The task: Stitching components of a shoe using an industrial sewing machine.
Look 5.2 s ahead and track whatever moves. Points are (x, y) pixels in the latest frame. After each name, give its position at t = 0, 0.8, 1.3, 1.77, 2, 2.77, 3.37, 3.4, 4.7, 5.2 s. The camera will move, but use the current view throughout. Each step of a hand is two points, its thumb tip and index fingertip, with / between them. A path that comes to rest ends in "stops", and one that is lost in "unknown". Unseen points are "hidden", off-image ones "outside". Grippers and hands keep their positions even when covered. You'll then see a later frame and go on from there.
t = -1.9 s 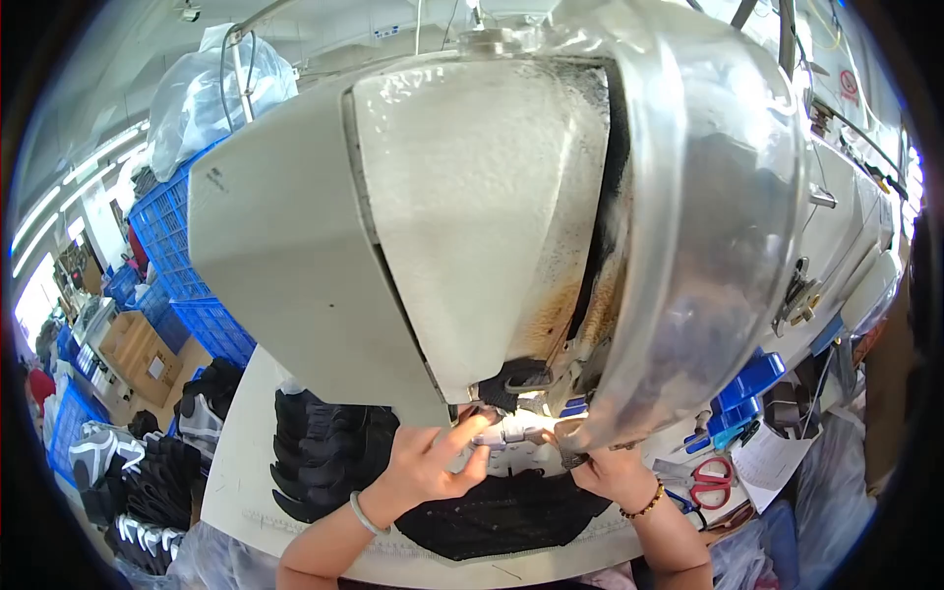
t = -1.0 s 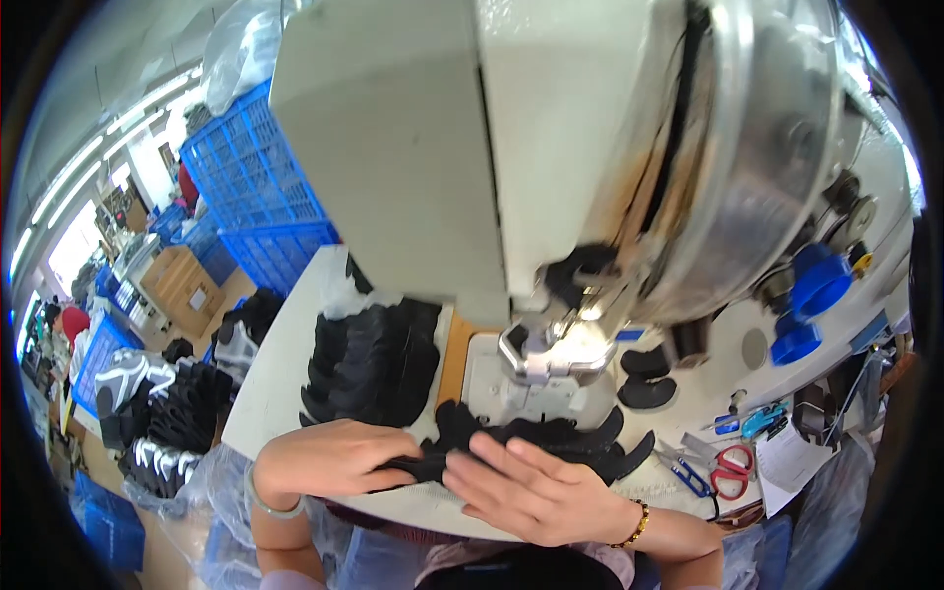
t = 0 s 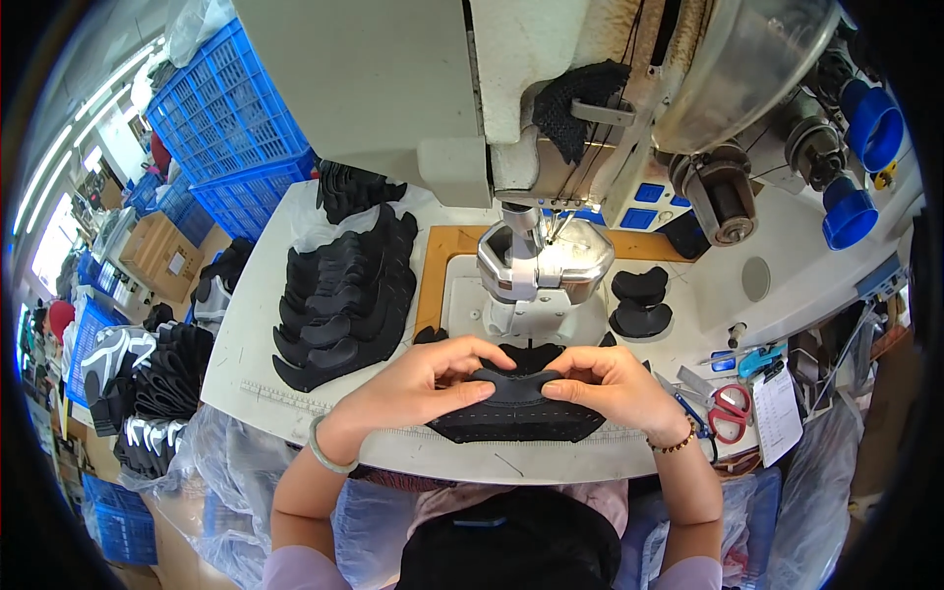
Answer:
black stitched shoe heel panel: (516, 388) (340, 360) (325, 355) stops
small black curved patch: (640, 319) (640, 319) (636, 320) (641, 326) (638, 362) stops
blue-handled thread snips: (689, 412) (689, 412) (689, 412) (689, 412) (689, 412) (684, 398) (378, 373) (375, 374) (362, 348) (351, 341)
left hand: (493, 392)/(509, 365) (317, 371)/(314, 343) (392, 377)/(392, 349) (501, 392)/(499, 358) (397, 368)/(390, 360) (355, 364)/(344, 340) (350, 345)/(346, 340) (349, 344)/(345, 339) (349, 332)/(346, 326) (343, 326)/(343, 320)
right hand: (545, 388)/(537, 386) (657, 336)/(658, 319) (657, 327)/(662, 320) (661, 340)/(664, 334) (667, 367)/(677, 348) (693, 419)/(689, 410) (389, 387)/(404, 366) (388, 386)/(403, 365) (368, 358)/(388, 341) (359, 349)/(373, 336)

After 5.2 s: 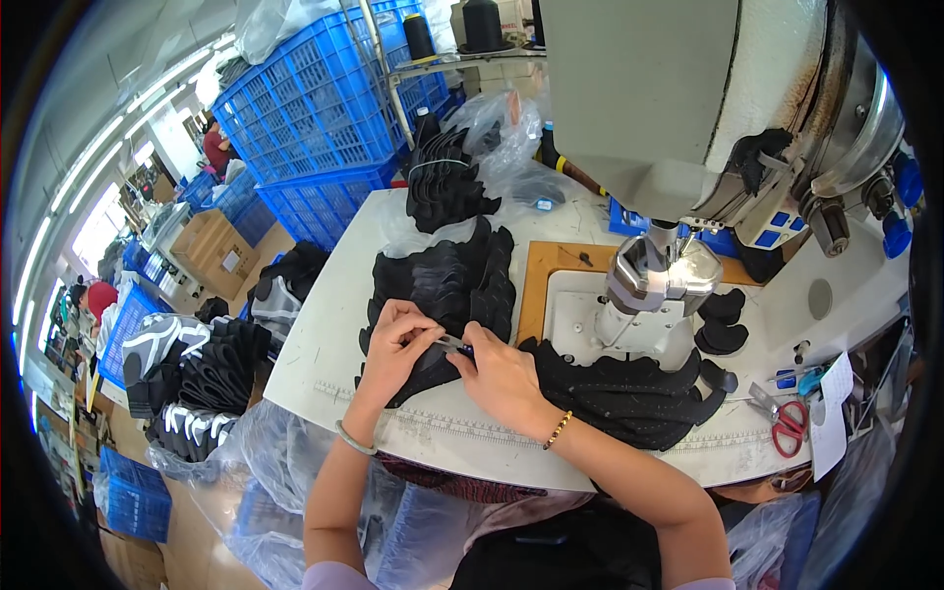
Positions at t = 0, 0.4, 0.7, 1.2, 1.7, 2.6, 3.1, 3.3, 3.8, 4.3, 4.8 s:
small black curved patch: (718, 376) (718, 376) (718, 376) (718, 376) (721, 377) (659, 366) (667, 288) (677, 283) (664, 285) stops
black winged shoe panel: (617, 375) (617, 375) (617, 375) (617, 375) (617, 375) (621, 375) (640, 314) (645, 311) (632, 304) (645, 315) (652, 314)
blue-handled thread snips: (459, 347) (489, 330) (706, 444) (739, 437) (773, 440) stops
left hand: (440, 332)/(439, 326) (425, 340)/(424, 334) (439, 389)/(428, 341) (442, 384)/(435, 328) (511, 378)/(513, 345) (633, 393)/(647, 343) (635, 323)/(627, 295) (656, 331)/(646, 282) (636, 327)/(623, 271) (626, 325)/(635, 294) (620, 328)/(639, 294)
right hand: (457, 356)/(472, 344) (486, 346)/(510, 337) (692, 459)/(711, 432) (733, 456)/(745, 431) (727, 398)/(735, 381) (668, 390)/(673, 372) (676, 338)/(680, 309) (681, 335)/(674, 306) (679, 334)/(663, 311) (679, 335)/(666, 313) (685, 330)/(667, 316)

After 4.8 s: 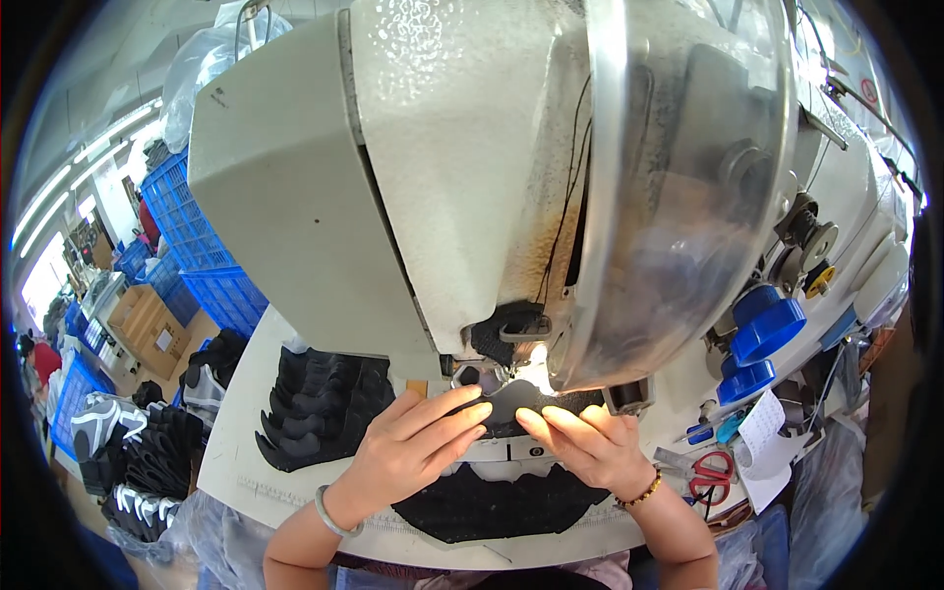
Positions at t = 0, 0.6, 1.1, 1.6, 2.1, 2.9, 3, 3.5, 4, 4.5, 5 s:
small black curved patch: (516, 398) hidden hidden hidden (505, 403) (508, 404) (505, 405) (501, 404) (501, 415) (501, 405) hidden
black winged shoe panel: (506, 420) (501, 420) (505, 429) (496, 420) (499, 422) (501, 420) (500, 421) (495, 419) (498, 428) (491, 417) (486, 412)
left hand: (475, 436)/(483, 408) (471, 441)/(494, 412) (483, 433)/(491, 418) (475, 415)/(483, 392) (484, 417)/(487, 395) (479, 416)/(484, 397) (477, 416)/(482, 396) (478, 408)/(483, 389) (477, 418)/(487, 397) (472, 421)/(483, 387) (443, 430)/(467, 403)
right hand: (553, 425)/(523, 420) (542, 437)/(517, 420) (542, 433)/(525, 420) (538, 425)/(513, 403) (545, 427)/(510, 410) (532, 426)/(516, 403) (532, 424)/(514, 403) (537, 423)/(508, 402) (545, 435)/(514, 411) (536, 434)/(526, 410) (463, 437)/(461, 462)

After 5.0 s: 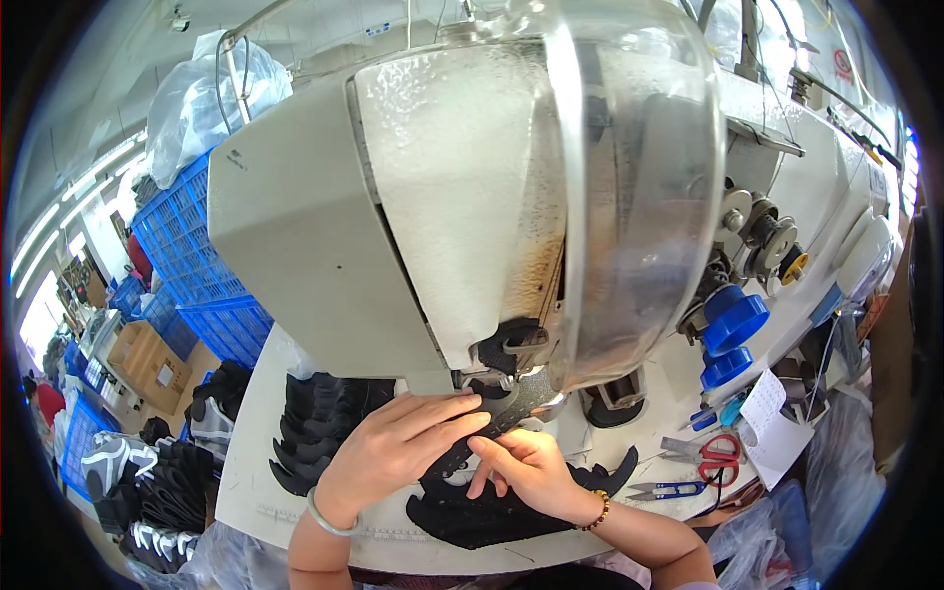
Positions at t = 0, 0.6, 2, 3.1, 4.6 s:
black winged shoe panel: (494, 419) (500, 416) (517, 417) (520, 415) (509, 421)
left hand: (455, 439)/(476, 411) (450, 449)/(478, 416) (491, 456)/(497, 417) (490, 455)/(503, 424) (481, 436)/(500, 441)
right hand: (475, 444)/(475, 469) (479, 451)/(470, 475) (510, 459)/(494, 462) (534, 463)/(518, 458) (531, 456)/(528, 459)

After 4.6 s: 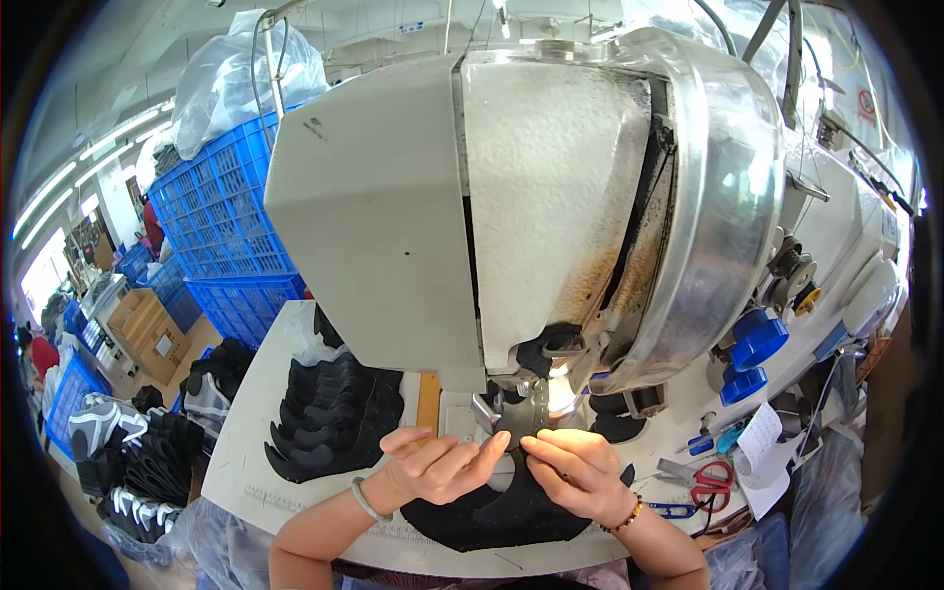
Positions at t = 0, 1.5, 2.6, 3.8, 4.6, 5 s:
black winged shoe panel: (518, 428) (521, 420) (525, 435) (532, 448) (539, 421) (541, 420)
left hand: (487, 440)/(507, 446) (494, 439)/(509, 431) (484, 430)/(514, 411) (484, 423)/(502, 408) (490, 423)/(514, 406) (481, 427)/(499, 413)
right hand: (535, 463)/(533, 466) (541, 458)/(527, 463) (538, 454)/(541, 447) (562, 470)/(535, 442) (548, 454)/(537, 436) (598, 481)/(592, 454)

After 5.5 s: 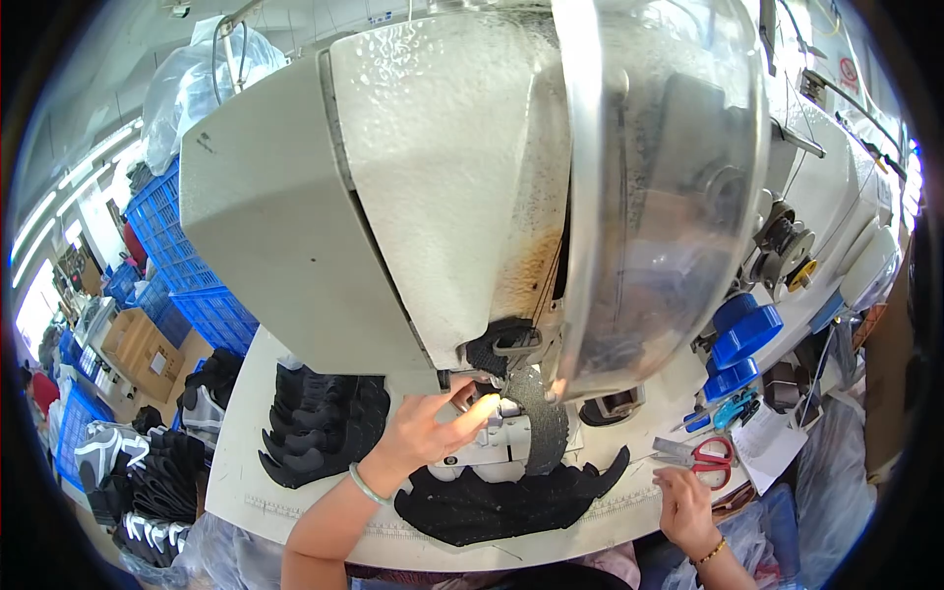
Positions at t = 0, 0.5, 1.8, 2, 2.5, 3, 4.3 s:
black winged shoe panel: (531, 401) (516, 407) (516, 408) (518, 402) (515, 407) (512, 407) (512, 399)
blue-handled thread snips: (671, 466) (524, 408) (534, 404) (538, 400) (537, 402) (535, 402) (567, 450)
right hand: (657, 492)/(658, 473) (537, 426)/(533, 393) (566, 410)/(543, 382) (577, 412)/(557, 387) (560, 407)/(552, 387) (582, 386)/(549, 377) (572, 430)/(554, 417)

